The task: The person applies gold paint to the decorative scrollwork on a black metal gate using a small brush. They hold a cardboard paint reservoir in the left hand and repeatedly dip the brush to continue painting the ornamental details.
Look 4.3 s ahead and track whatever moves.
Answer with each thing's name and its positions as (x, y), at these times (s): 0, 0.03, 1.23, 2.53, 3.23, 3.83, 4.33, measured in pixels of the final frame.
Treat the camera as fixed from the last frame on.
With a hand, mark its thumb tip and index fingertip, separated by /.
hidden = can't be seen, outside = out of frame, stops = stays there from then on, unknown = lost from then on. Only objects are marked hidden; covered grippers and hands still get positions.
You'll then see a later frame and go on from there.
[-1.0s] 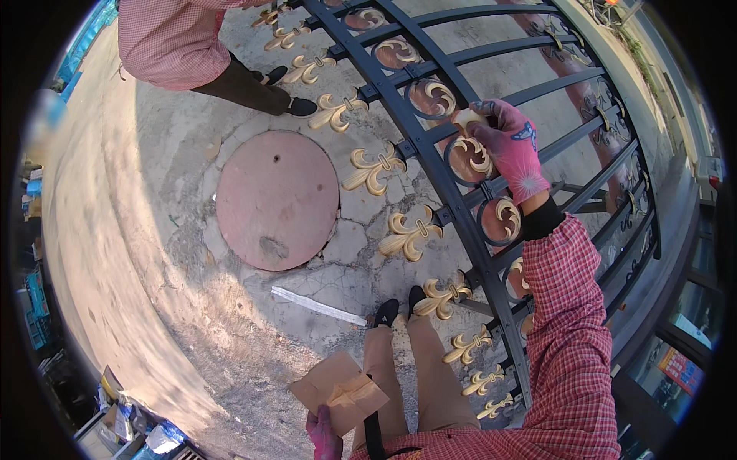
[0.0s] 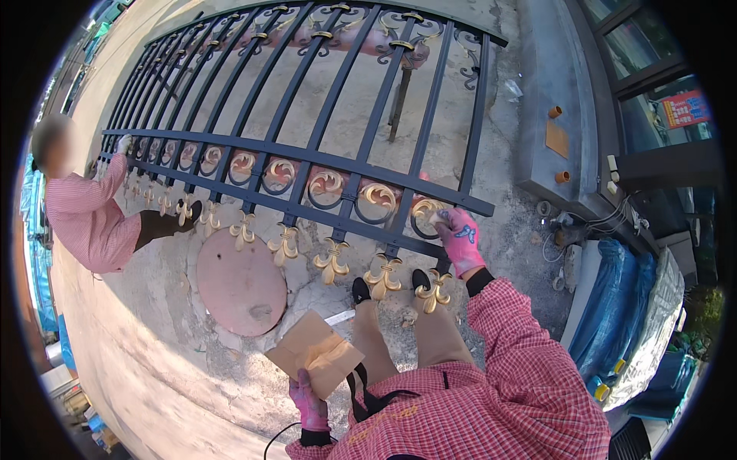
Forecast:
cardboard paint palette: (314, 353) (321, 355) (464, 346) (605, 135) (554, 153) (555, 146) (555, 146)
small gold-stained sponge brush: (439, 216) (432, 212) (573, 278) (611, 155) (555, 163) (553, 146) (553, 146)
left hand: (295, 371)/(297, 362) (302, 372)/(304, 363) (419, 352)/(419, 329) (577, 151)/(568, 153) (492, 255)/(484, 264) (528, 204)/(517, 213) (507, 181)/(507, 183)
right hand: (438, 232)/(439, 222) (431, 225)/(432, 214) (572, 277)/(569, 268) (596, 178)/(594, 175) (544, 173)/(543, 174) (549, 179)/(549, 180) (575, 106)/(578, 112)

